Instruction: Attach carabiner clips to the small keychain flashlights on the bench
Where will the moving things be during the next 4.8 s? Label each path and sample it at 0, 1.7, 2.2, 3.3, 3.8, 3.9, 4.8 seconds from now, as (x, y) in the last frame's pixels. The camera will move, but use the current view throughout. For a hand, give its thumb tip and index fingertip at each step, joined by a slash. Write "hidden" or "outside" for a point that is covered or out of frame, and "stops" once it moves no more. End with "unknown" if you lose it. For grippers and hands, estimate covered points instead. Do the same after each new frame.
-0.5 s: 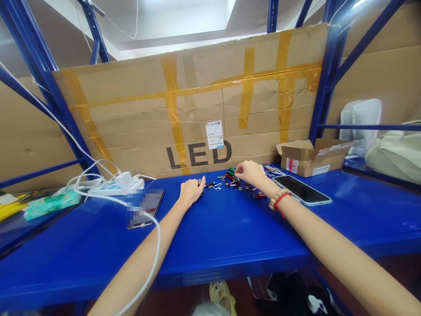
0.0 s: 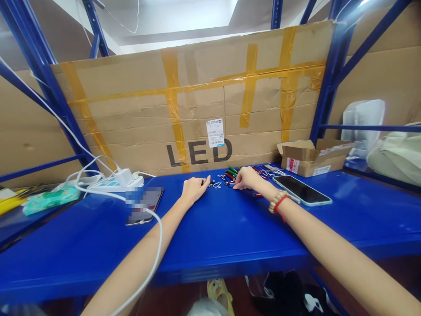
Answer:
black mini keychain flashlight: (204, 182) (216, 187) (203, 185) (206, 184) (207, 184) (208, 184) (213, 186)
left hand: (210, 177)/(204, 191) (218, 188)/(217, 193) (200, 174)/(202, 181) (207, 176)/(207, 183) (207, 176)/(208, 184) (208, 176)/(208, 184) (217, 184)/(215, 195)
right hand: (235, 188)/(235, 187) (216, 181)/(226, 193) (238, 183)/(243, 191) (229, 186)/(226, 186) (230, 188)/(227, 185) (229, 187)/(225, 183) (217, 182)/(216, 182)

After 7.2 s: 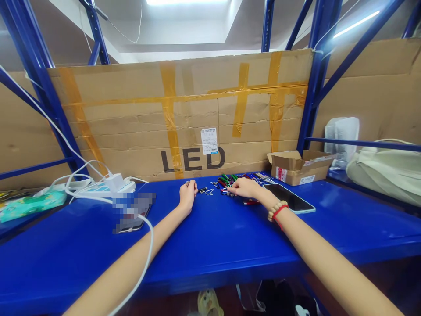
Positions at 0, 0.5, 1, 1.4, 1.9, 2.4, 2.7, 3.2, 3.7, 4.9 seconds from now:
black mini keychain flashlight: (189, 184) (188, 184) (187, 184) (184, 183) (205, 193) (208, 196) (208, 197) stops
left hand: (195, 182)/(195, 187) (195, 182)/(195, 188) (194, 180)/(194, 188) (191, 178)/(191, 188) (211, 187)/(208, 201) (210, 195)/(211, 204) stops
right hand: (228, 188)/(236, 197) (234, 194)/(234, 193) (234, 187)/(231, 185) (228, 180)/(227, 178) (218, 180)/(211, 178) (217, 180)/(209, 179) (211, 190)/(208, 189) (210, 193)/(208, 190) (210, 192)/(211, 194) (211, 194)/(216, 205)

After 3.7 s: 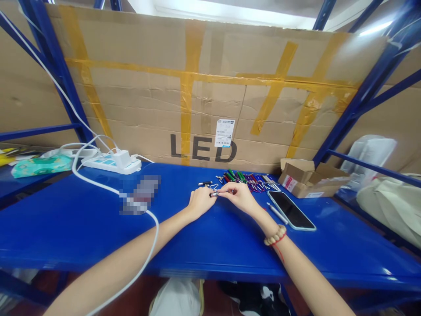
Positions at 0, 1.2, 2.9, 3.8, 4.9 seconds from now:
black mini keychain flashlight: (213, 195) (214, 196) (205, 185) (213, 190) (179, 203)
left hand: (215, 194)/(216, 200) (216, 196)/(215, 200) (210, 183)/(212, 195) (216, 189)/(216, 198) (185, 203)/(174, 214)
right hand: (217, 192)/(217, 193) (218, 194)/(220, 204) (239, 189)/(241, 193) (229, 193)/(228, 193) (184, 187)/(185, 188)

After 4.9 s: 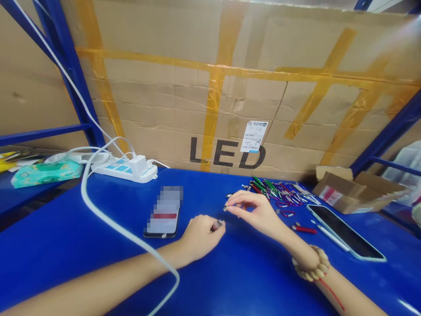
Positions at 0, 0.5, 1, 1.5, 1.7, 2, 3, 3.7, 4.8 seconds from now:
black mini keychain flashlight: (216, 226) (214, 224) (219, 233) (216, 237) (217, 237) (216, 231) (210, 213) stops
small silver flashlight end cap: (226, 209) (221, 222) (226, 233) (223, 237) (224, 238) (225, 231) hidden hidden hidden
left hand: (223, 226)/(212, 241) (218, 224)/(208, 236) (219, 231)/(214, 242) (217, 230)/(212, 241) (217, 232)/(212, 241) (218, 230)/(215, 242) (227, 212)/(208, 221) stops
right hand: (228, 208)/(226, 208) (220, 220)/(220, 222) (227, 231)/(230, 237) (219, 237)/(226, 253) (221, 242)/(224, 253) (224, 235)/(226, 248) (291, 189)/(291, 191) (278, 213)/(274, 208) (262, 203)/(255, 201)

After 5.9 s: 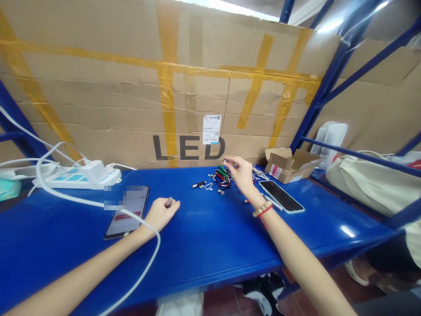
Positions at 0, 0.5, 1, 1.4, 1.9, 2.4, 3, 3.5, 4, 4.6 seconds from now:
black mini keychain flashlight: (168, 204) (179, 210) (175, 211) (174, 210) (176, 211) (179, 212) (177, 209) (171, 216) (209, 202) (225, 183)
small silver flashlight end cap: (225, 162) (182, 199) (179, 206) (179, 208) (181, 210) (182, 210) (181, 208) (178, 214) hidden hidden
left hand: (181, 201)/(167, 211) (179, 209)/(175, 221) (178, 210)/(173, 223) (179, 209)/(173, 222) (179, 210)/(175, 223) (179, 209)/(175, 219) (179, 208)/(181, 217) (177, 212)/(176, 221) (213, 202)/(210, 205) (225, 186)/(227, 186)
right hand: (223, 164)/(221, 160) (185, 199)/(176, 198) (181, 205)/(174, 203) (179, 209)/(179, 211) (181, 208)/(183, 210) (183, 211)/(185, 217) (179, 207)/(185, 220) (180, 211)/(186, 224) (215, 197)/(220, 204) (230, 186)/(229, 191)

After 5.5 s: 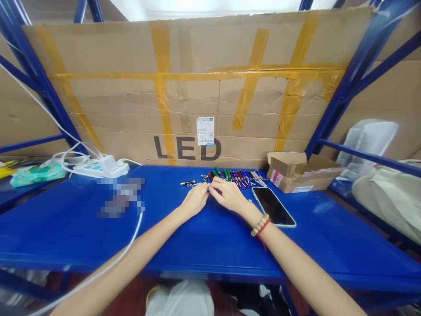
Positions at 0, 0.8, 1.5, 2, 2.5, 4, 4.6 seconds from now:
black mini keychain flashlight: (208, 188) (205, 188) (207, 188) (209, 189) (210, 192) (210, 193) (198, 179)
left hand: (209, 189)/(212, 191) (206, 191)/(208, 193) (208, 191)/(209, 193) (209, 191)/(214, 190) (208, 193)/(212, 193) (209, 195)/(211, 197) (201, 181)/(203, 179)
right hand: (210, 187)/(212, 193) (207, 188)/(211, 196) (208, 187)/(214, 197) (214, 188)/(217, 196) (211, 192)/(218, 201) (211, 192)/(216, 201) (219, 185)/(229, 195)

